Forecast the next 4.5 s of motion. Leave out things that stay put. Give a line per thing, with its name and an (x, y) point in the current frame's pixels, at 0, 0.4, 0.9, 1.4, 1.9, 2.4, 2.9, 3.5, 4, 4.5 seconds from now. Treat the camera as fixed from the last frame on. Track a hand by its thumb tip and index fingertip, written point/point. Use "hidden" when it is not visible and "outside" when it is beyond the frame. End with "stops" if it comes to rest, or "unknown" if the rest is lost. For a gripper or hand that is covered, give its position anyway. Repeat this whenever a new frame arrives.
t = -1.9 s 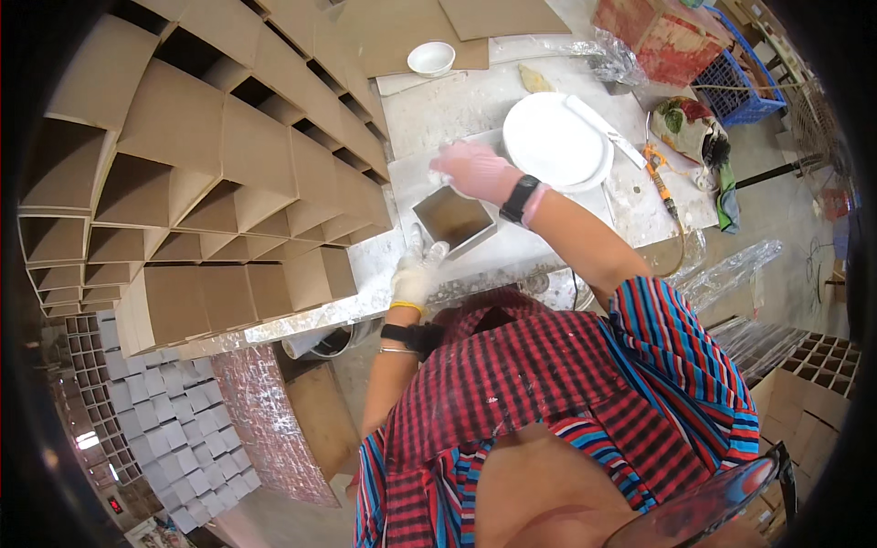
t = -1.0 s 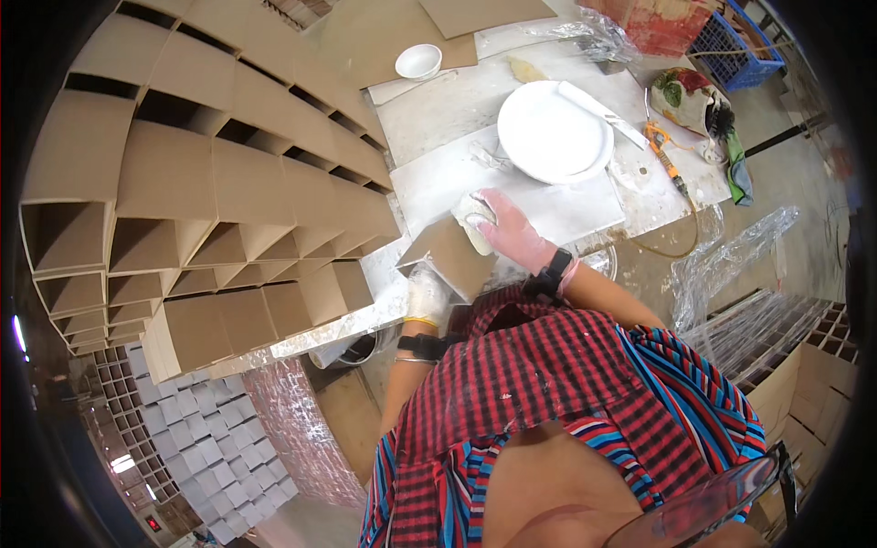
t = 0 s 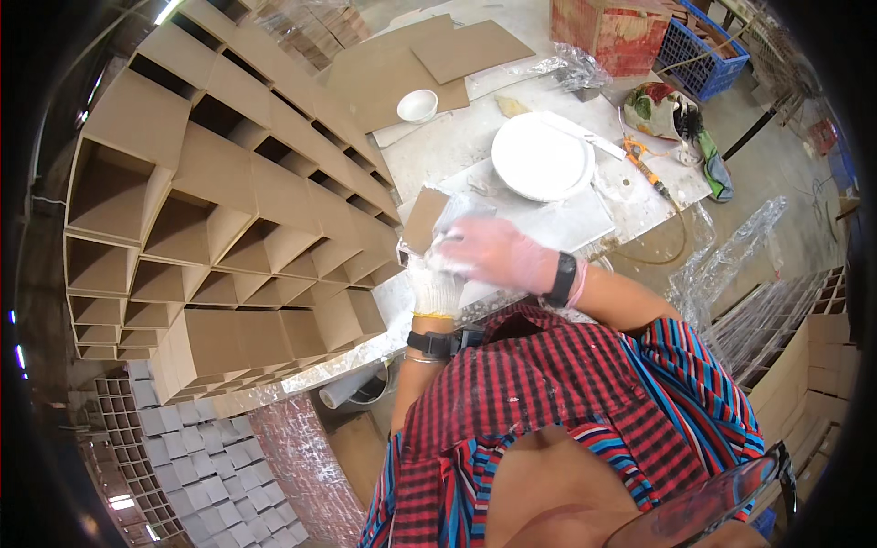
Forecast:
small open-ended fiberboard box: (441, 233) (440, 233) (464, 246) (481, 258) (478, 254) (465, 239) (474, 261) (476, 239) (461, 223) (473, 236)
paint-covered wide brush: (445, 255) (452, 248) (467, 201) (469, 198) (489, 180) (475, 276) (452, 265) (484, 208) (499, 216) (489, 243)
left hand: (416, 238)/(432, 221) (410, 234)/(434, 212) (425, 232)/(461, 215) (449, 233)/(482, 225) (450, 248)/(468, 231) (431, 234)/(459, 218) (448, 240)/(472, 226) (434, 225)/(458, 208) (425, 216)/(448, 197) (424, 220)/(461, 205)
right hand: (452, 262)/(440, 251) (459, 253)/(445, 239) (476, 216)/(456, 202) (468, 217)/(448, 199) (503, 184)/(481, 159) (499, 283)/(470, 284) (491, 272)/(460, 280) (500, 220)/(479, 194) (503, 227)/(495, 206) (505, 252)/(476, 232)

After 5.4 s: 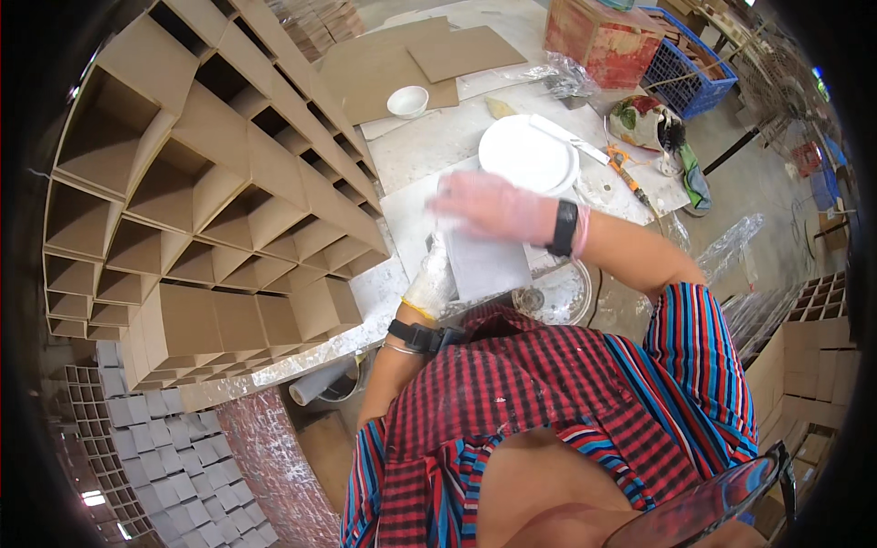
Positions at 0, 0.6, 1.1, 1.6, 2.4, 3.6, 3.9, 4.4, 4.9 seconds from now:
small open-ended fiberboard box: (482, 255) (465, 230) (431, 224) (433, 214) (453, 230) (480, 253) (463, 227) (444, 218) (444, 213)
paint-covered wide brush: (447, 216) (485, 157) (473, 185) (450, 237) (469, 236) (476, 173) (489, 165) (466, 212) (461, 243)
left hand: (440, 225)/(471, 225) (429, 233)/(448, 215) (396, 223)/(421, 204) (403, 216)/(427, 197) (422, 211)/(460, 203) (464, 247)/(477, 233) (443, 236)/(451, 220) (434, 216)/(446, 199) (421, 206)/(443, 193)
right hand: (461, 226)/(435, 214) (491, 166)/(474, 135) (483, 191)/(469, 165) (456, 244)/(444, 221) (482, 228)/(458, 212) (480, 192)/(460, 170) (497, 172)/(477, 143) (471, 226)/(461, 201) (476, 249)/(460, 231)

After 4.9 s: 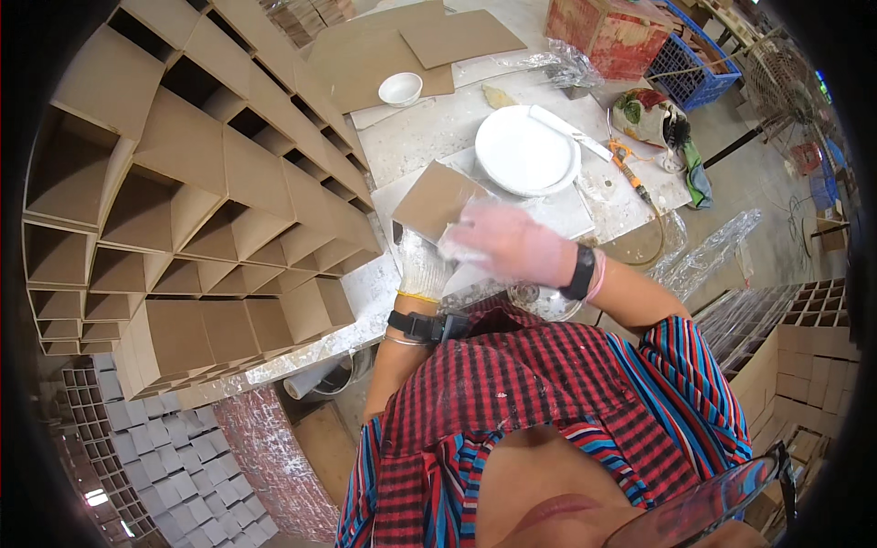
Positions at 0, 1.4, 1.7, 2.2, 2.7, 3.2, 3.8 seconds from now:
small open-ended fiberboard box: (441, 211) hidden hidden (471, 253) (453, 244) (472, 255) (429, 302)
paint-covered wide brush: (459, 245) (447, 241) (452, 235) (450, 227) (462, 250) (474, 177) (461, 217)
right hand: (474, 251)/(458, 234) (459, 232)/(433, 213) (467, 236)/(442, 221) (467, 234)/(442, 214) (480, 255)/(460, 241) (480, 195)/(461, 178) (457, 222)/(431, 203)

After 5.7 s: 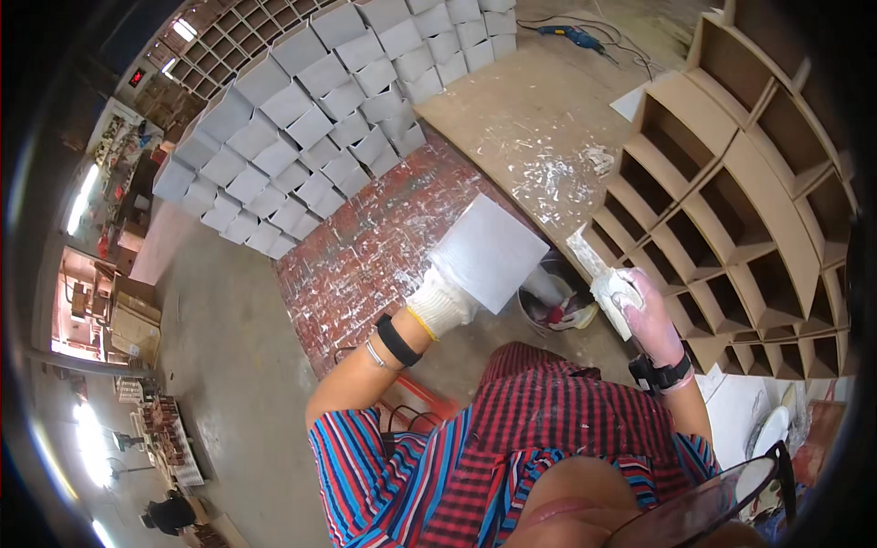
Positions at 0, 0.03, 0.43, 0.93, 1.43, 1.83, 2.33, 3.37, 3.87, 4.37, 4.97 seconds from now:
small open-ended fiberboard box: (489, 253) (489, 252) (509, 287) (481, 243) (462, 235) (465, 243) (458, 252) (452, 237) (441, 222) stops
paint-covered wide brush: (614, 297) (611, 294) (515, 226) (562, 191) (574, 241) (506, 258) (521, 230) (598, 311) (617, 326) (666, 402) (757, 419)
small open-ended fiberboard box: (703, 324) (703, 324) (703, 324) (703, 324) (703, 324) (703, 324) (703, 324) (703, 324) (703, 324) (703, 324) (698, 373)
left hand: (501, 276)/(517, 248) (498, 274)/(514, 247) (529, 291)/(549, 265) (490, 285)/(505, 251) (395, 237)/(439, 217) (404, 246)/(449, 225) (399, 253)/(438, 233) (393, 226)/(409, 224) (503, 198)/(494, 179) (662, 334)/(659, 326) (687, 367)/(683, 354)
right hand: (624, 309)/(619, 282) (619, 304)/(614, 277) (535, 240)/(515, 215) (577, 203)/(560, 171) (581, 246)/(572, 218) (514, 274)/(505, 257) (526, 242)/(525, 211) (589, 311)/(594, 292) (621, 335)/(631, 316) (672, 407)/(680, 395) (751, 420)/(755, 415)

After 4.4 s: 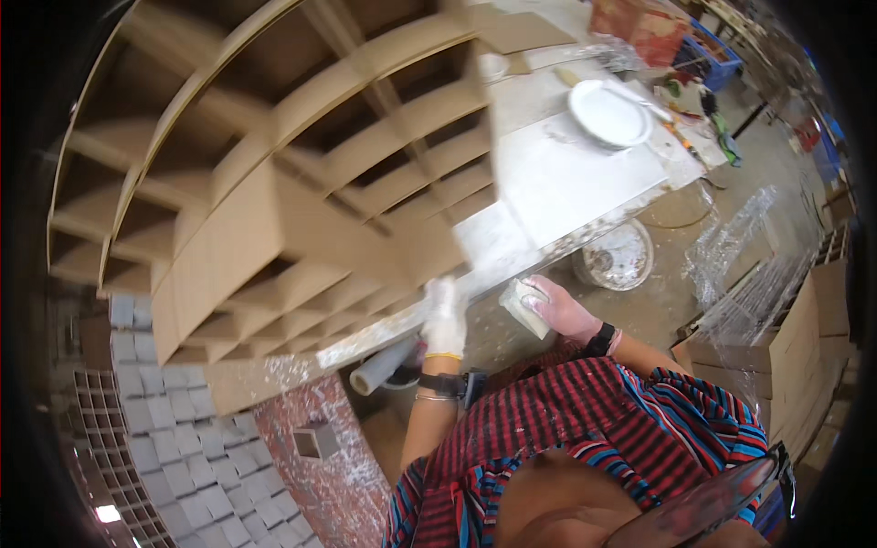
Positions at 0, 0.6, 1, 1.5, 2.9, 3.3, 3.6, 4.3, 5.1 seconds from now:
paint-covered wide brush: (526, 306) (622, 126) (627, 129) (625, 153) (532, 194) (554, 220) (536, 209) (563, 169) (557, 238)
small open-ended fiberboard box: (432, 251) (479, 281) (533, 232) (544, 209) stops
left hand: (450, 285)/(450, 275) (478, 285)/(471, 276) (533, 247)/(524, 236) (519, 218)/(520, 213) stops
right hand: (534, 300)/(527, 280) (621, 137)/(617, 128) (627, 131)/(622, 122) (625, 145)/(618, 136) (534, 193)/(527, 175) (563, 235)/(549, 214) (548, 221)/(532, 204) (570, 172)/(557, 158) (573, 236)/(558, 220)

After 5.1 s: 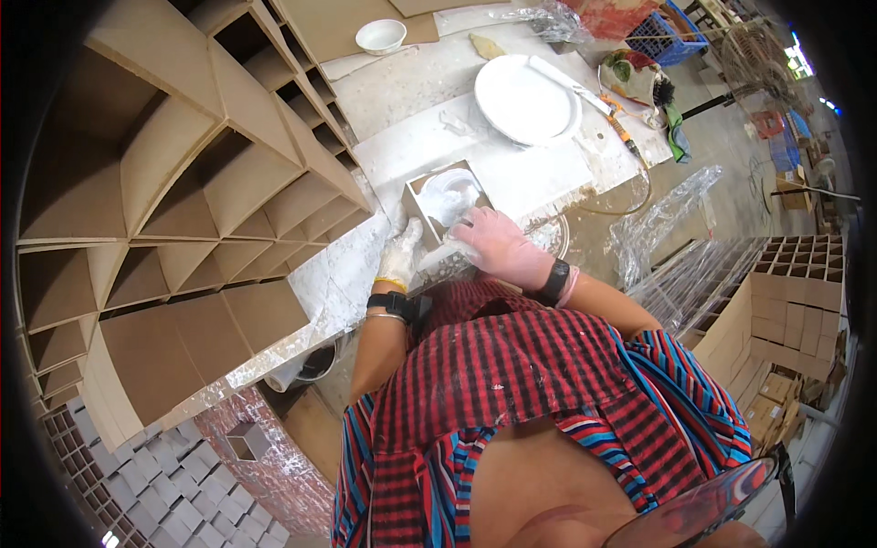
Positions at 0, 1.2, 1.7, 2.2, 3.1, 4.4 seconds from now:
paint-covered wide brush: (455, 249) (466, 175) (445, 199) (455, 229) (481, 203) (463, 154)
right hand: (474, 246)/(457, 229) (464, 173)/(454, 153) (436, 188)/(428, 171) (455, 221)/(435, 207) (497, 204)/(480, 202) (462, 169)/(463, 159)

